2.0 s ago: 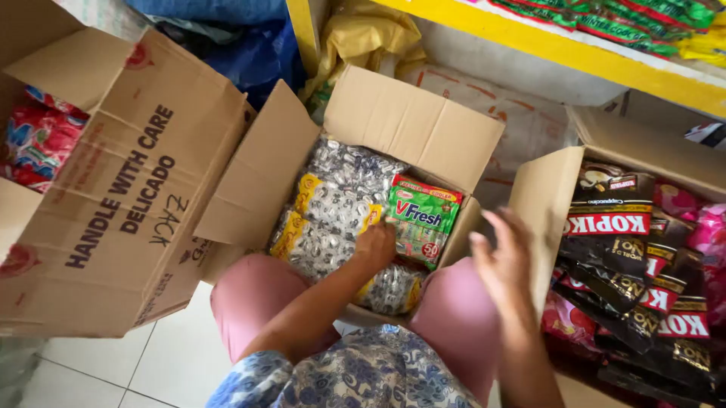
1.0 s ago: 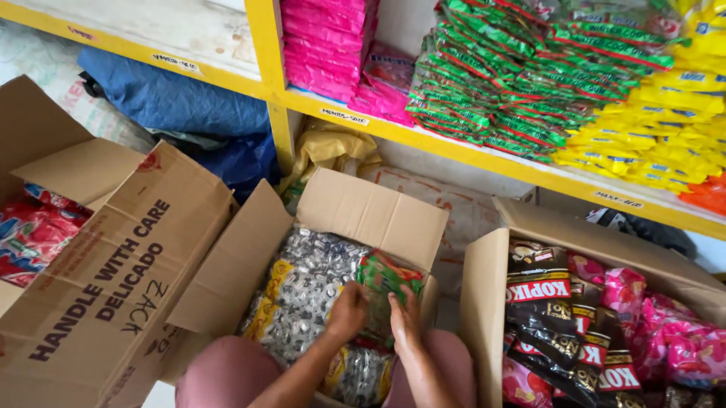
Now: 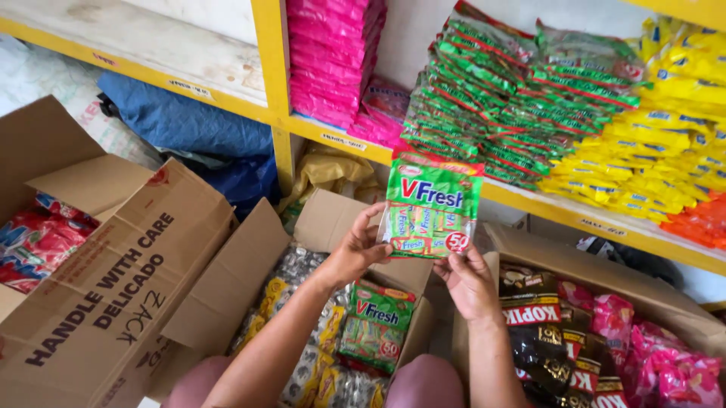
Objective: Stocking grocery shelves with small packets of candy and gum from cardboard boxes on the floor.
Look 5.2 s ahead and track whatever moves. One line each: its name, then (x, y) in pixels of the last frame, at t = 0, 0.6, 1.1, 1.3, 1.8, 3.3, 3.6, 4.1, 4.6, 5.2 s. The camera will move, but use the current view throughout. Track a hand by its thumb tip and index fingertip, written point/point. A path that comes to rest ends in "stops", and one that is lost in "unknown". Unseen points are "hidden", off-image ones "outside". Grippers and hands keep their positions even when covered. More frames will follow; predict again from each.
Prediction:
green VFresh gum packet: (431, 206) (505, 91) (530, 24) (505, 44) (500, 44) hidden hidden hidden hidden hidden
green VFresh gum packet: (377, 326) (377, 326) (377, 326) (377, 326) (377, 326) (377, 326) (377, 326) (394, 289) (390, 287) (388, 285)
left hand: (390, 248)/(385, 206) (459, 102)/(468, 61) (488, 16)/(511, 2) (472, 36)/(485, 28) (482, 30)/(489, 20) (379, 263)/(388, 255) (363, 302)/(368, 296) (359, 315)/(359, 314) (359, 318)/(359, 311) (360, 290)/(365, 296)
right hand: (455, 256)/(455, 238) (537, 121)/(536, 108) (559, 52)/(562, 42) (534, 68)/(554, 49) (519, 76)/(532, 76) (426, 243)/(429, 232) (398, 289)/(397, 286) (399, 315)/(396, 321) (402, 314)/(395, 317) (410, 309)/(402, 310)

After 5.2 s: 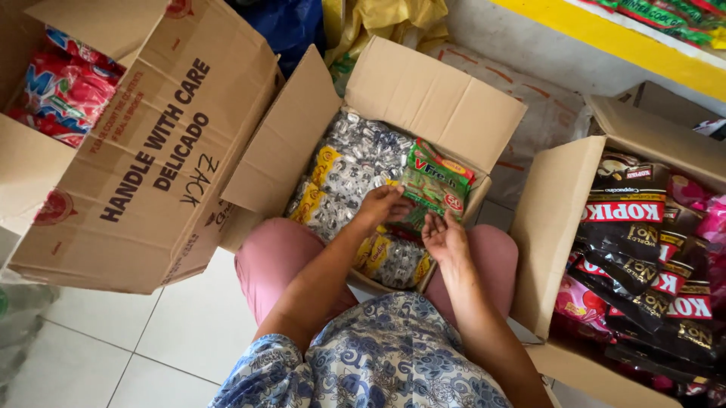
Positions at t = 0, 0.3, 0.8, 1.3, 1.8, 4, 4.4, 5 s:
green VFresh gum packet: (434, 187) (434, 194) (445, 191) (432, 215) (515, 160) hidden hidden hidden
left hand: (399, 189)/(403, 195) (398, 194)/(392, 197) (390, 195)/(386, 194) (373, 176)/(381, 174) (422, 182)/(426, 164) (488, 235)/(504, 221) outside/(383, 391) outside
right hand: (450, 210)/(441, 210) (446, 214)/(444, 211) (451, 215)/(448, 208) (444, 227)/(438, 215) (496, 195)/(499, 167) unknown

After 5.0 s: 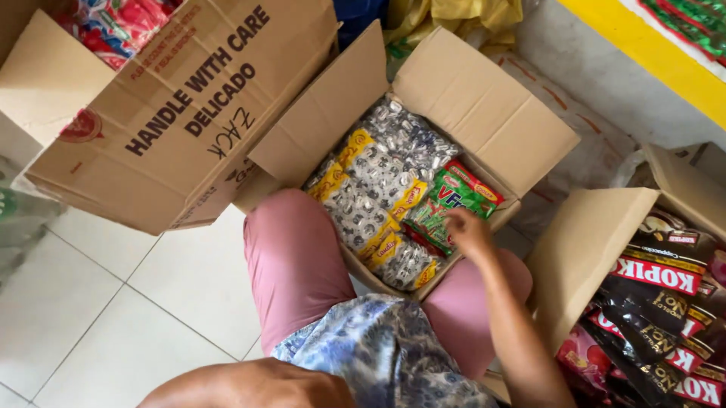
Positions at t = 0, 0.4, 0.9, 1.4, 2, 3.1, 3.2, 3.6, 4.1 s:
green VFresh gum packet: (451, 206) (466, 186) (460, 187) (473, 196) (478, 195) (489, 185) (489, 185) (518, 167) (605, 163)
left hand: outside outside outside outside (366, 390)/(412, 368) (437, 217)/(443, 217) (448, 218)/(453, 210) (460, 209)/(467, 190) (530, 192)/(532, 157)
right hand: (447, 220)/(449, 213) (434, 227)/(433, 221) (436, 220)/(437, 221) (459, 218)/(450, 222) (480, 218)/(472, 220) (505, 223)/(498, 214) (504, 227)/(500, 213) (534, 236)/(539, 218) (607, 238)/(623, 231)

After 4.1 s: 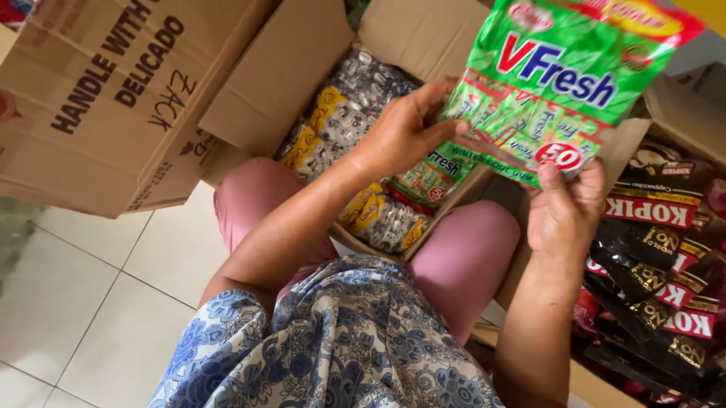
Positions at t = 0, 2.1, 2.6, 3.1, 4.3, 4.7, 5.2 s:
green VFresh gum packet: (554, 88) outside hidden hidden hidden hidden hidden
green VFresh gum packet: (433, 173) (433, 173) (433, 173) (433, 173) (451, 160) (452, 155) (456, 163)
right hand: (550, 165)/(567, 156) outside unknown

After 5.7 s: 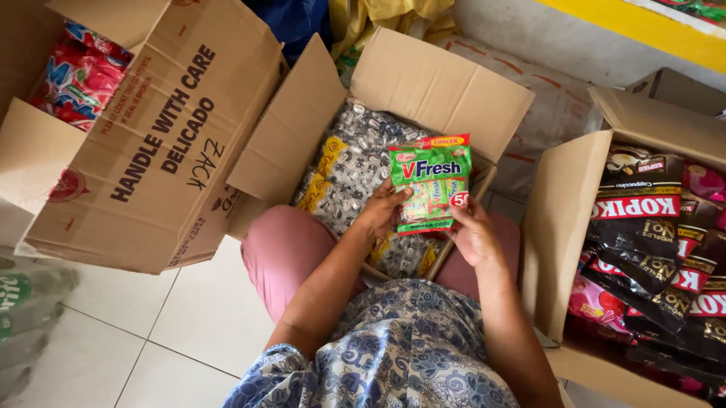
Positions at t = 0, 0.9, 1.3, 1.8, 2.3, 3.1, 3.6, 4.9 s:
green VFresh gum packet: (430, 184) (445, 200) (472, 184) outside outside outside outside hidden
left hand: (411, 190)/(413, 179) (420, 228)/(417, 202) (431, 213)/(433, 173) (537, 103)/(541, 42) outside outside outside (404, 231)/(403, 225)
right hand: (454, 211)/(461, 193) (475, 212)/(479, 208) (493, 211)/(493, 183) (656, 124)/(672, 69) outside outside outside (419, 206)/(416, 203)

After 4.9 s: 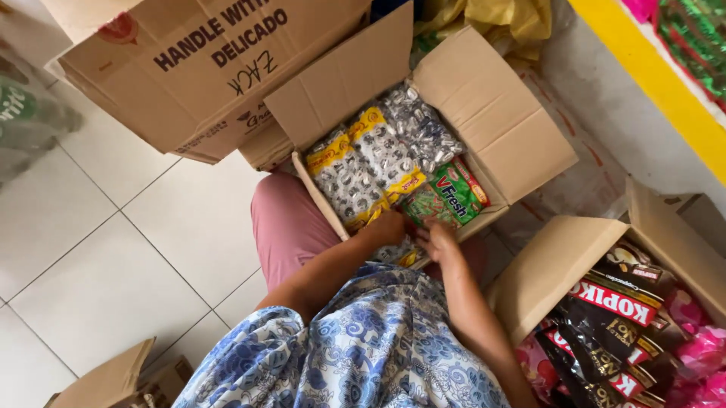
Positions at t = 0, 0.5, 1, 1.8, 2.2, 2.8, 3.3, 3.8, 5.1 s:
green VFresh gum packet: (446, 198) (446, 196) (448, 193) (449, 194) (436, 202) (438, 208) (433, 231) (430, 230) (438, 225)
left hand: (402, 237)/(402, 232) (394, 245)/(391, 243) (394, 245)/(397, 242) (399, 242)/(404, 236) (422, 248)/(422, 229) (407, 233)/(409, 225) (401, 221)/(396, 209) (387, 225)/(389, 222) (394, 173)/(405, 172)
right hand: (425, 221)/(423, 216) (428, 223)/(426, 224) (417, 223)/(417, 221) (419, 205)/(421, 208) (454, 188)/(463, 191) (426, 210)/(439, 204) (449, 228)/(454, 216) (473, 217)/(469, 221) (457, 252)/(450, 243)

